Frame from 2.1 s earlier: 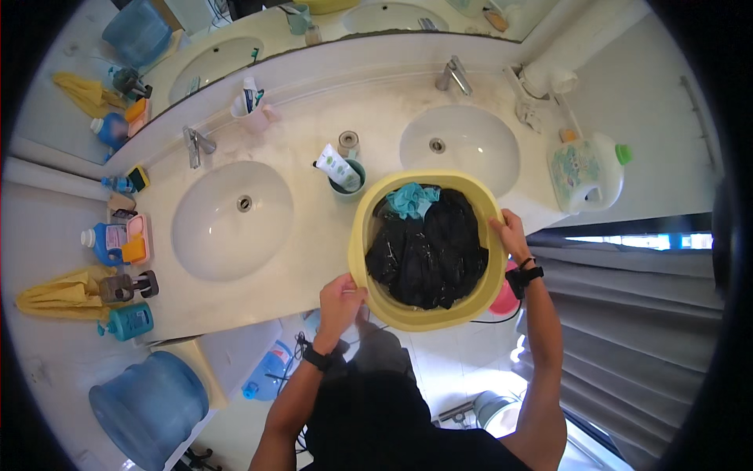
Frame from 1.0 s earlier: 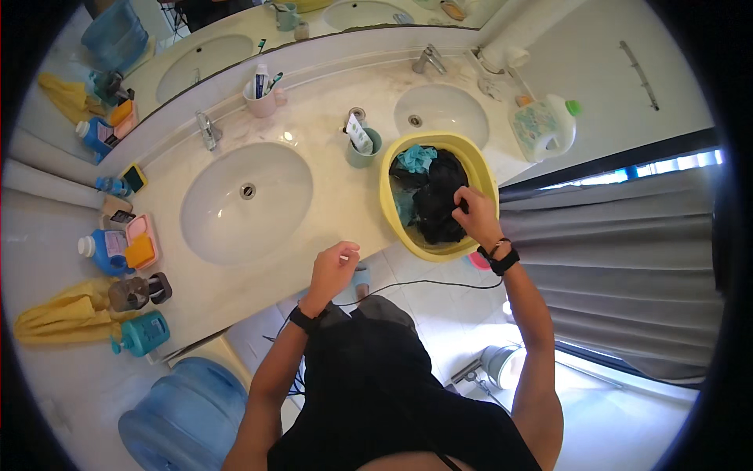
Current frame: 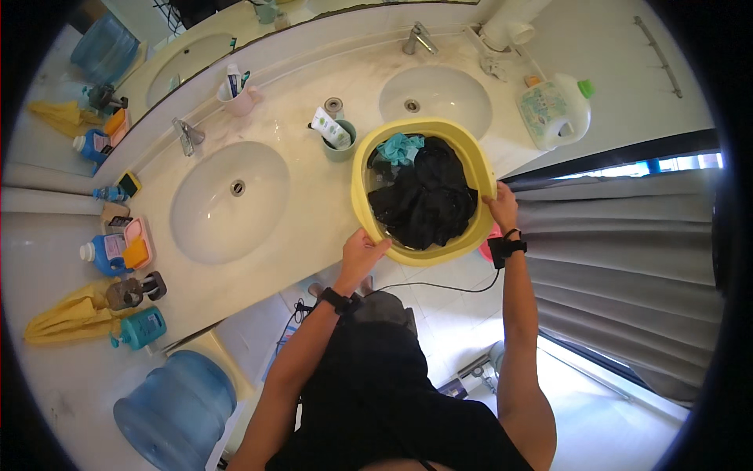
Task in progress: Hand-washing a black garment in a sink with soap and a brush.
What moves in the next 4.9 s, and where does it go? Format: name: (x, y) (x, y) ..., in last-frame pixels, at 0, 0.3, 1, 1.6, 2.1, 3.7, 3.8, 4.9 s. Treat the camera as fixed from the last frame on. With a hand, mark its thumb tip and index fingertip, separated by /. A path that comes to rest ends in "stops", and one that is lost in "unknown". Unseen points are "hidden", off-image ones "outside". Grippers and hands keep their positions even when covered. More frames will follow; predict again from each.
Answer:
yellow plastic basin: (424, 192) (416, 200) (352, 228) (355, 227) (357, 226) (349, 226) (348, 225) (446, 188)
black garment: (421, 210) (421, 210) (421, 210) (334, 241) (288, 230) (237, 207) stops
left hand: (387, 241)/(382, 235) (376, 250)/(372, 246) (289, 265)/(288, 259) (328, 262)/(313, 256) (265, 209)/(270, 203) (280, 226)/(279, 223) (284, 226)/(283, 224) (402, 214)/(390, 208)
right hand: (486, 195)/(494, 185) (477, 218)/(484, 209) (419, 265)/(422, 257) (417, 264)/(423, 255) (418, 264)/(424, 255) (423, 242)/(433, 235) (421, 239)/(433, 233) (500, 183)/(504, 177)

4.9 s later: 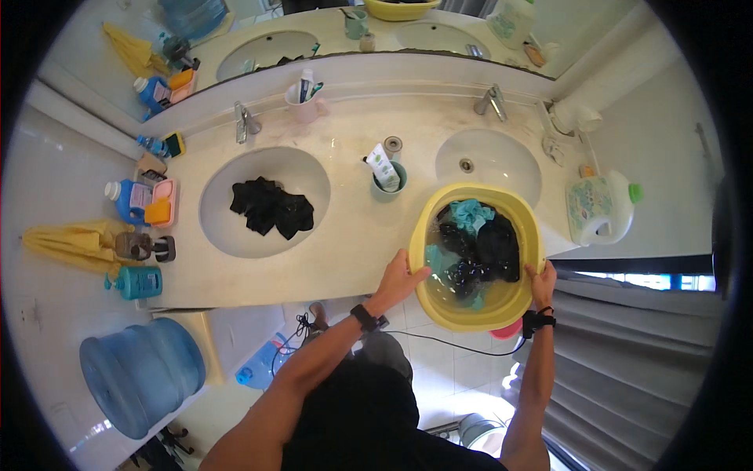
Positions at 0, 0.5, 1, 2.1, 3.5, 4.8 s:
yellow plastic basin: (475, 257) (479, 241) stops
black garment: (272, 207) (272, 207) (280, 205) (279, 207) (309, 207) (244, 191)
left hand: (425, 269)/(416, 259) (409, 254)/(400, 248) (262, 198)/(256, 200) (272, 226)/(265, 211) (276, 199)/(280, 190) (234, 167)/(242, 166)
right hand: (527, 265)/(533, 260) (553, 250)/(562, 240) (287, 174)/(289, 167) (258, 114)/(260, 105) (295, 183)/(290, 178) (234, 202)/(237, 167)

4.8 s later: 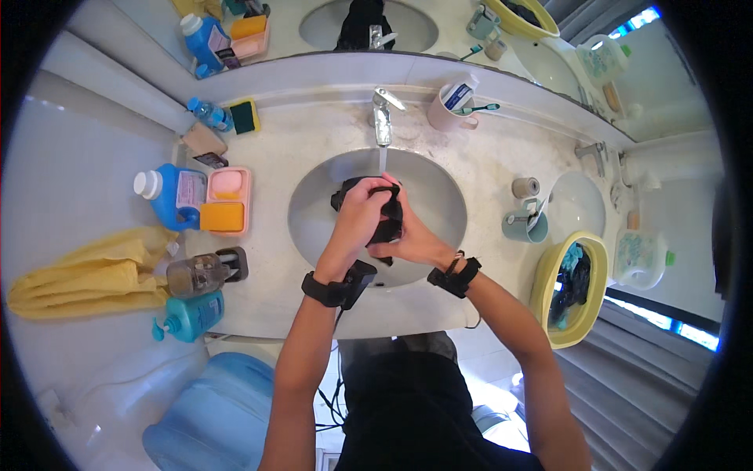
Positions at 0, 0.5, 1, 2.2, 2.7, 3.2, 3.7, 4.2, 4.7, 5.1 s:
black garment: (379, 212) (420, 213) (375, 209) (368, 206) (380, 217) (376, 206) (376, 213) (380, 220) (370, 213) (371, 205)
left hand: (388, 187)/(393, 185) (354, 213)/(387, 221) (345, 204)/(325, 199) (352, 203)/(322, 195) (363, 201)/(369, 202) (377, 208)/(354, 192) (346, 215)/(324, 205) (369, 204)/(367, 198) (360, 200)/(327, 200) (337, 199)/(331, 200)
right hand: (378, 232)/(382, 182) (453, 198)/(448, 212) (432, 218)/(439, 195) (384, 199)/(409, 194) (381, 190)/(382, 194) (389, 217)/(380, 201) (413, 222)/(411, 191) (379, 191)/(373, 203) (377, 203)/(394, 195) (403, 200)/(411, 206)

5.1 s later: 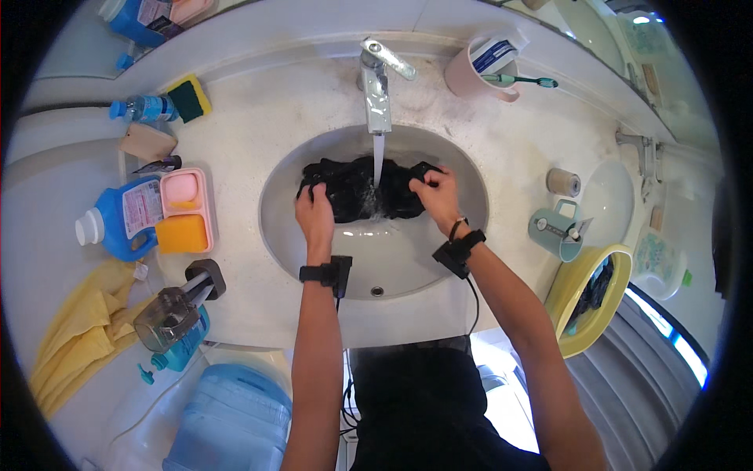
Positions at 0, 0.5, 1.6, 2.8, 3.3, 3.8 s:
black garment: (367, 190) (369, 184) (421, 242) (370, 194) (369, 195) (364, 209)
left hand: (324, 185)/(317, 183) (369, 173)/(343, 176) (360, 202)/(398, 189) (372, 221)/(363, 180) (348, 213)/(294, 204) (335, 186)/(351, 189)
right hand: (408, 184)/(418, 189) (387, 178)/(404, 178) (459, 278)/(460, 243) (388, 198)/(379, 187) (400, 205)/(417, 164) (370, 196)/(371, 193)

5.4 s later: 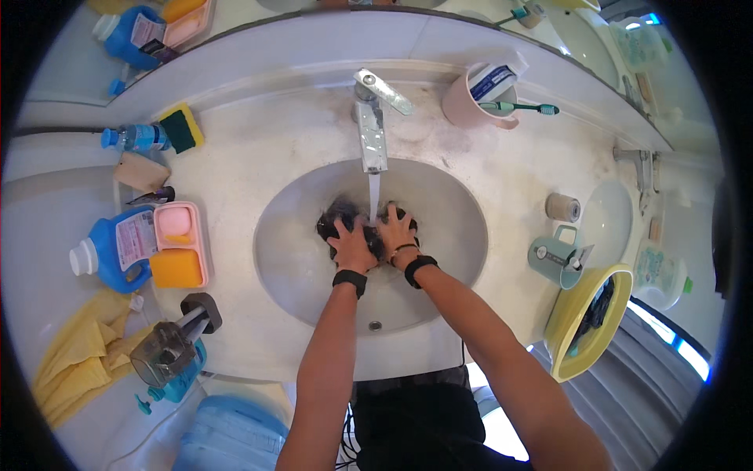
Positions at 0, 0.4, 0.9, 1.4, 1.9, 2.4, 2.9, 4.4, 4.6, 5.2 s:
black garment: (366, 231) (368, 243) (369, 232) (364, 245) (358, 252) (362, 235) (358, 264) (349, 251) (362, 249) (387, 265)
chrome faucet lever: (384, 92) (384, 92) (384, 92) (384, 92) (384, 92) (384, 92) (384, 92) (365, 101) (375, 105) (375, 105)
left hand: (369, 260)/(354, 216) (363, 263)/(347, 235) (385, 242)/(372, 233) (366, 261)/(370, 258) (327, 276)/(341, 258) (330, 243)/(308, 221) (323, 297)/(318, 286) (324, 287)/(309, 270) (336, 282)/(328, 257) (293, 278)/(281, 262)
right hand: (386, 255)/(373, 221) (387, 248)/(385, 222) (399, 263)/(403, 236) (395, 287)/(404, 260) (389, 256)/(393, 255) (396, 261)/(403, 233) (379, 231)/(371, 204) (380, 148)/(383, 137) (401, 231)/(407, 222) (404, 264)/(388, 244)

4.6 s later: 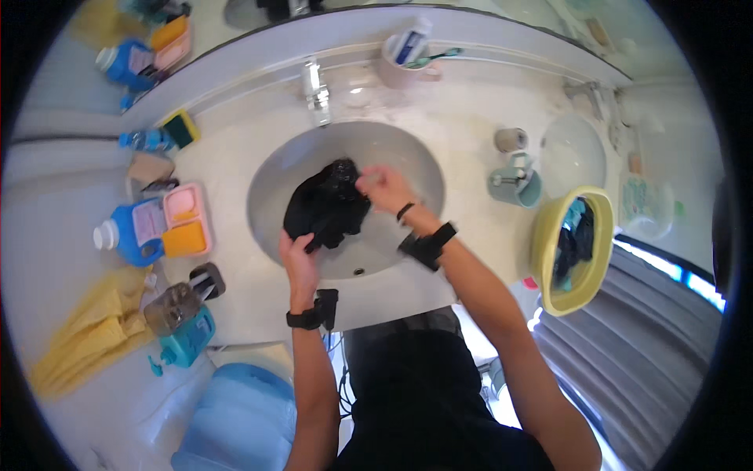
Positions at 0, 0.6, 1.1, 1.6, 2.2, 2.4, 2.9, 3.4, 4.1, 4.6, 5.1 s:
black garment: (327, 205) (344, 207) (343, 194) (324, 210) (316, 207) (322, 204) (336, 210) (347, 216) (319, 224) (330, 223) (280, 230)
left hand: (309, 235)/(301, 218) (276, 242)/(265, 233) (346, 245)/(317, 199) (305, 229)/(284, 211) (284, 226)/(279, 215) (263, 218)/(258, 207) (228, 226)/(226, 214) (186, 231)/(186, 215) (247, 215)/(215, 205) (330, 237)/(326, 232) (233, 247)/(229, 218)
right hand: (354, 182)/(361, 177) (356, 202)/(342, 191) (344, 192)/(329, 202) (365, 220)/(366, 209) (348, 221)/(361, 207) (365, 211)/(379, 201) (458, 173)/(448, 158) (526, 165)/(504, 149) (402, 169)/(386, 160) (370, 206)/(365, 180) (335, 244)/(340, 233)

